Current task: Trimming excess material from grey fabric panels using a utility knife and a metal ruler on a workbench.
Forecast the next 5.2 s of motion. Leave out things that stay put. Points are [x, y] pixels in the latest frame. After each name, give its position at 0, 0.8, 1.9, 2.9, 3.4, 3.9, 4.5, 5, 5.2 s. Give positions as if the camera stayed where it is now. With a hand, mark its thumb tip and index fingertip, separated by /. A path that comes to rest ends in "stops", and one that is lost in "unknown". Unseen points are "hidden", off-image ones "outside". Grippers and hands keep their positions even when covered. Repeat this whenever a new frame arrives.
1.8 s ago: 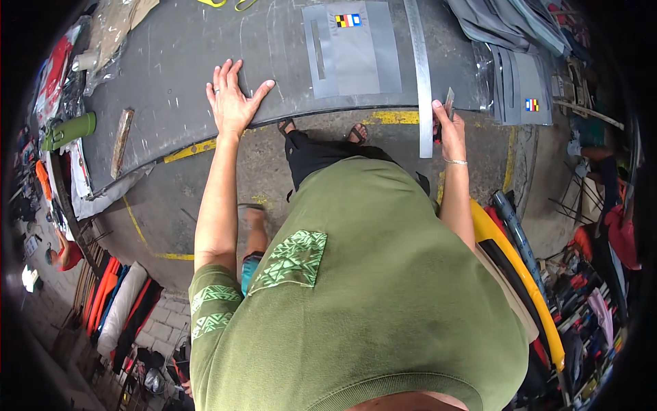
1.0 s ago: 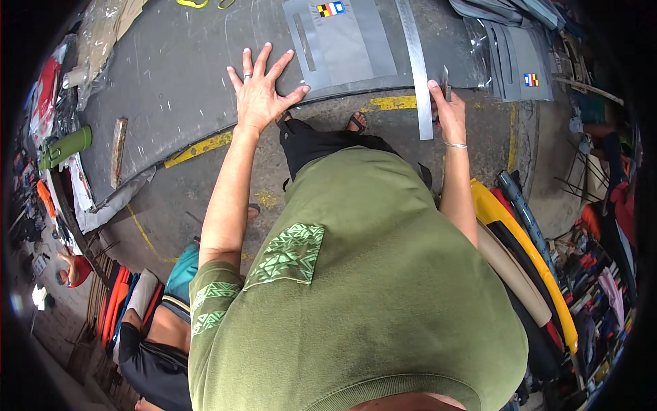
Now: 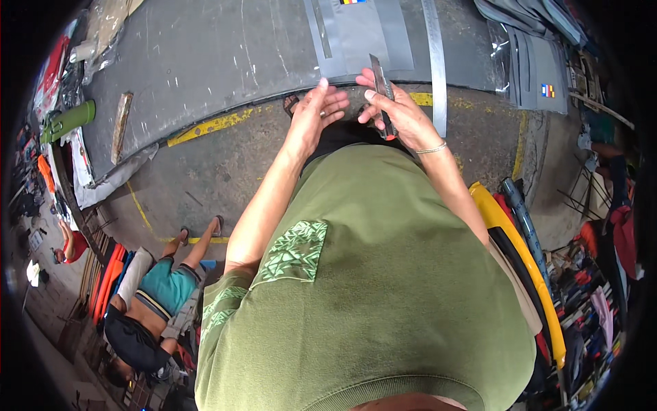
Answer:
grey fabric panel with flag patch: [359, 31] [316, 37] [342, 29] [398, 42] stops
long metal ruler: [436, 46] [436, 46] [436, 46] [376, 47] [348, 50] stops
utility knife: [384, 98] [406, 86] [455, 94] [408, 127] [377, 104] [368, 86] stops
left hand: [325, 80]/[339, 89] [282, 80]/[282, 70] [281, 47]/[257, 34] [344, 51]/[330, 13] [346, 45]/[331, 6] [345, 45]/[337, 8] unknown
right hand: [372, 90]/[368, 75] [384, 73]/[379, 68] [441, 88]/[457, 82] [392, 123]/[408, 92] [371, 106]/[379, 75] [367, 95]/[371, 62] stops

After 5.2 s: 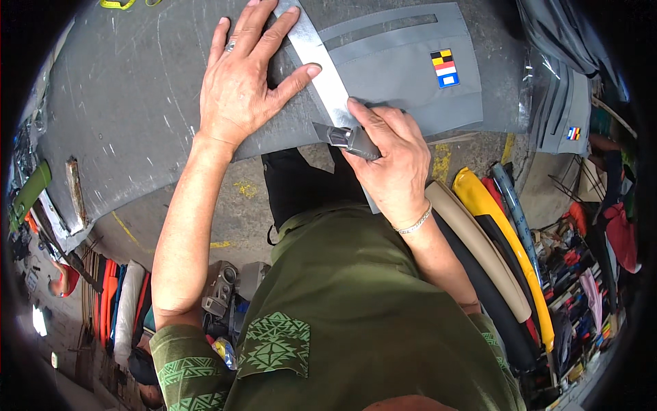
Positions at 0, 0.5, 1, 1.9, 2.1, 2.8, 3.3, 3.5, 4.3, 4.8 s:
long metal ruler: [325, 78] [328, 77] [335, 86] [334, 83] [335, 84] [337, 86] [338, 87] [338, 88] [342, 89] [333, 80]
utility knife: [354, 141] [354, 140] [380, 125] [351, 77] [351, 77] [350, 76] [349, 74] [347, 73] [351, 74] [416, 17]
left hand: [312, 74]/[290, 15] [317, 73]/[294, 15] [320, 69]/[295, 10] [326, 90]/[325, 53] [325, 92]/[323, 54] [328, 90]/[326, 55] [325, 90]/[324, 55] [326, 89]/[324, 56] [326, 88]/[326, 52] [329, 90]/[328, 52]
right hand: [355, 147]/[355, 102] [352, 149]/[358, 101] [359, 131]/[376, 94] [364, 105]/[361, 60] [366, 105]/[357, 62] [360, 107]/[357, 57] [367, 104]/[355, 58] [362, 105]/[353, 56] [368, 102]/[361, 54] [430, 46]/outside

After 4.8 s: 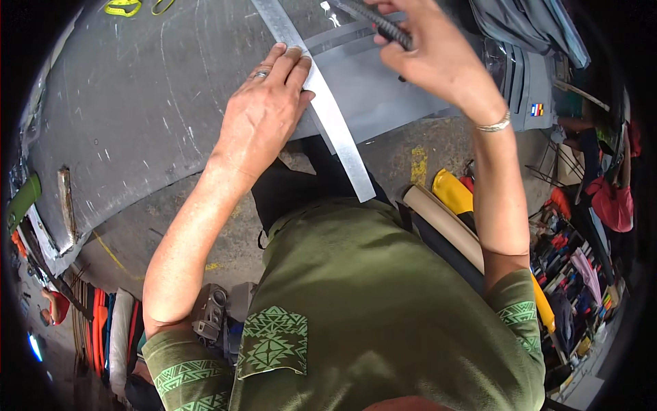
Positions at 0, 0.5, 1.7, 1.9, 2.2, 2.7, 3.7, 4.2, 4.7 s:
long metal ruler: [315, 84] [315, 90] [322, 97] stops
utility knife: [382, 24] hidden [310, 42] [311, 43] [312, 44] [312, 44] [308, 47] [309, 45] [311, 41]
right hand: [394, 45]/[381, 4] outside outside outside outside outside outside outside outside

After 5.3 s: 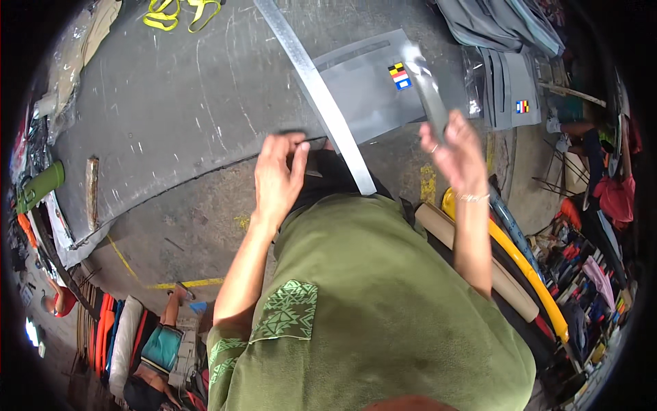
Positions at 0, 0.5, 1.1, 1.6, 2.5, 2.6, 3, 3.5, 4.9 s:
grey fabric panel with flag patch: [368, 87] [368, 87] [303, 108] [300, 108] [302, 109] [302, 109] [302, 109] [302, 109] [310, 103]
long metal ruler: [313, 82] [318, 89] [417, 63] stops
utility knife: [431, 101] [389, 172] [479, 116] [348, 84] [333, 76] [333, 76] [333, 76] [330, 75] [355, 47]
left hand: [311, 143]/[305, 136] [338, 138]/[348, 141] [253, 88]/[245, 67] [307, 57]/[293, 37] unknown
right hand: [452, 127]/[444, 111] [373, 189]/[388, 184] [476, 127]/[485, 117] [358, 102]/[353, 68] [344, 89]/[334, 61] [344, 89]/[334, 61] [345, 90]/[335, 62] [342, 96]/[334, 63] [318, 61]/[338, 58]

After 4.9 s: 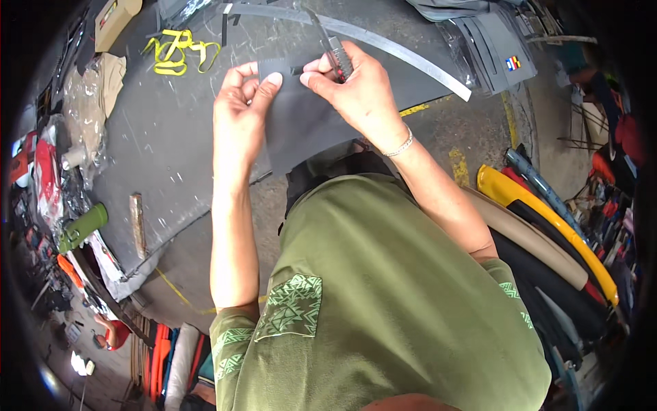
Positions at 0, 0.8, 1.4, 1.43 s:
grey fabric panel with flag patch: [313, 111] [298, 105] [304, 106] [304, 107]
utility knife: [337, 55] [396, 46] [464, 162] [463, 167]
left hand: [282, 74]/[273, 67] [253, 65]/[248, 60] [249, 94]/[223, 82] [254, 95]/[226, 83]
right hand: [310, 76]/[326, 69] [354, 62]/[373, 53] [455, 164]/[455, 164] [452, 170]/[454, 173]

